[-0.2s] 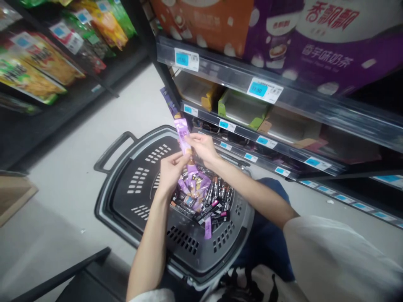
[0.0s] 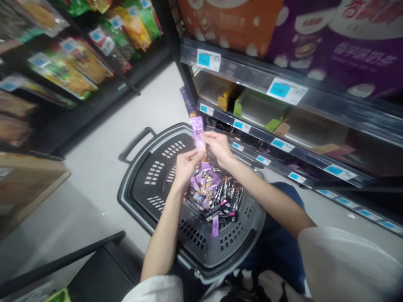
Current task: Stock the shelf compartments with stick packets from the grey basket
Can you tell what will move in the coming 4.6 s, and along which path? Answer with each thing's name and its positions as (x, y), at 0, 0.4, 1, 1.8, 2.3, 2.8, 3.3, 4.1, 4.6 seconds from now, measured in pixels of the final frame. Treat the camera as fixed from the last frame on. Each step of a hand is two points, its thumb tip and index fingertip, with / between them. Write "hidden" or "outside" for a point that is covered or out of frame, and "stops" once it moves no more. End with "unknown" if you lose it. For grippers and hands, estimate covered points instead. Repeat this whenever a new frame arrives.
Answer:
purple stick packet: (200, 138) (200, 140) (210, 147) (219, 138) (168, 152) (172, 152) (188, 145) (188, 147) (191, 155)
left hand: (206, 151)/(207, 148) (207, 152)/(206, 149) (208, 154)/(206, 155) (213, 157)/(210, 153) (149, 141)/(154, 141) (156, 142)/(159, 143) (177, 142)/(177, 143) (189, 145)/(187, 141) (196, 153)/(200, 150)
right hand: (196, 130)/(196, 136) (196, 132)/(196, 137) (206, 134)/(203, 131) (223, 113)/(209, 115) (186, 161)/(190, 157) (181, 158)/(185, 156) (192, 142)/(197, 135) (191, 141)/(196, 139) (192, 136)/(194, 137)

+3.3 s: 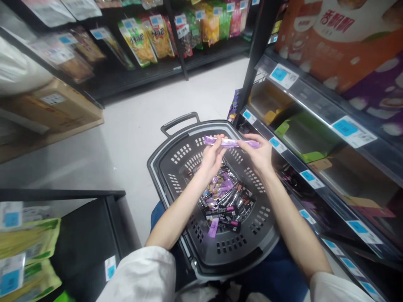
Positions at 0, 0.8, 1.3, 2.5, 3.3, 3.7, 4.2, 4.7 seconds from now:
purple stick packet: (231, 143) (230, 144) (233, 152) (261, 151) (317, 225) hidden hidden hidden
left hand: (222, 136)/(221, 136) (232, 142)/(230, 138) (240, 153)/(246, 152) (243, 163)/(253, 161) (240, 167)/(240, 170) (237, 167)/(236, 169) (237, 166)/(234, 170) (230, 163)/(235, 163)
right hand: (239, 141)/(243, 137) (238, 140)/(240, 140) (242, 137)/(239, 138) (257, 148)/(258, 146) (318, 225)/(322, 222) (323, 216)/(325, 214) unknown

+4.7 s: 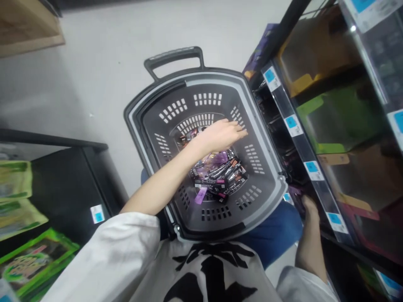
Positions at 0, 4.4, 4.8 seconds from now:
left hand: (234, 137)/(240, 138) (219, 187)/(224, 183) (251, 141)/(239, 133)
right hand: (304, 186)/(300, 187) (238, 152)/(230, 145) (258, 115)/(231, 137)

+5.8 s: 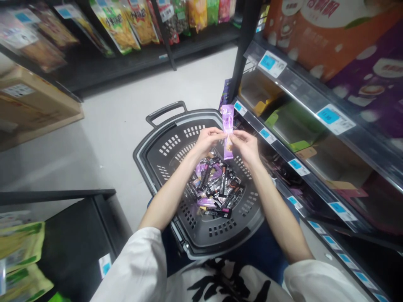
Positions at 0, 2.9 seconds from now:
purple stick packet: (228, 132) (260, 127)
left hand: (229, 135)/(222, 137) (222, 131)/(215, 116)
right hand: (228, 135)/(231, 133) (242, 133)/(249, 134)

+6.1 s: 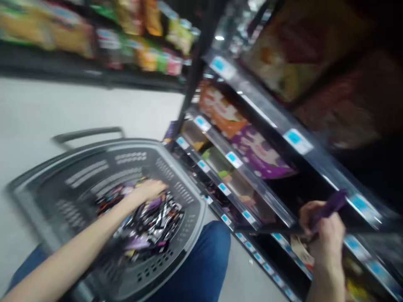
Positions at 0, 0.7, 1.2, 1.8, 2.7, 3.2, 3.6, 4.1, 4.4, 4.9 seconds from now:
purple stick packet: (326, 211) (152, 174) (157, 169) (156, 165) (154, 166) (155, 166) (153, 162) (152, 157) (150, 157) (164, 163)
left hand: (160, 194)/(162, 195) (143, 170)/(145, 172) (156, 174)/(157, 169) (156, 171)/(154, 167) (158, 169)/(155, 166) (160, 171)/(152, 169) (158, 166)/(152, 164) (152, 157)/(156, 158) (154, 160)/(155, 159) (158, 175)/(161, 163)
right hand: (314, 204)/(303, 204) (148, 177)/(157, 178) (154, 171)/(159, 172) (159, 167)/(161, 166) (156, 166)/(156, 167) (158, 164)/(157, 169) (158, 164)/(157, 168) (156, 165)/(154, 169) (153, 167)/(153, 171) (162, 164)/(163, 166)

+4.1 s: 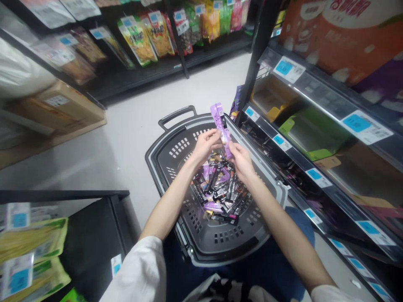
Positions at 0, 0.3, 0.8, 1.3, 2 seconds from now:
purple stick packet: (223, 132) (222, 132) (236, 139) (240, 139) (240, 139)
left hand: (223, 132)/(227, 133) (226, 135)/(226, 135) (230, 153)/(233, 139) (220, 134)/(219, 128) (222, 133)/(226, 139)
right hand: (228, 141)/(226, 147) (225, 143)/(225, 148) (233, 141)/(235, 143) (244, 137)/(247, 141) (244, 138)/(245, 138)

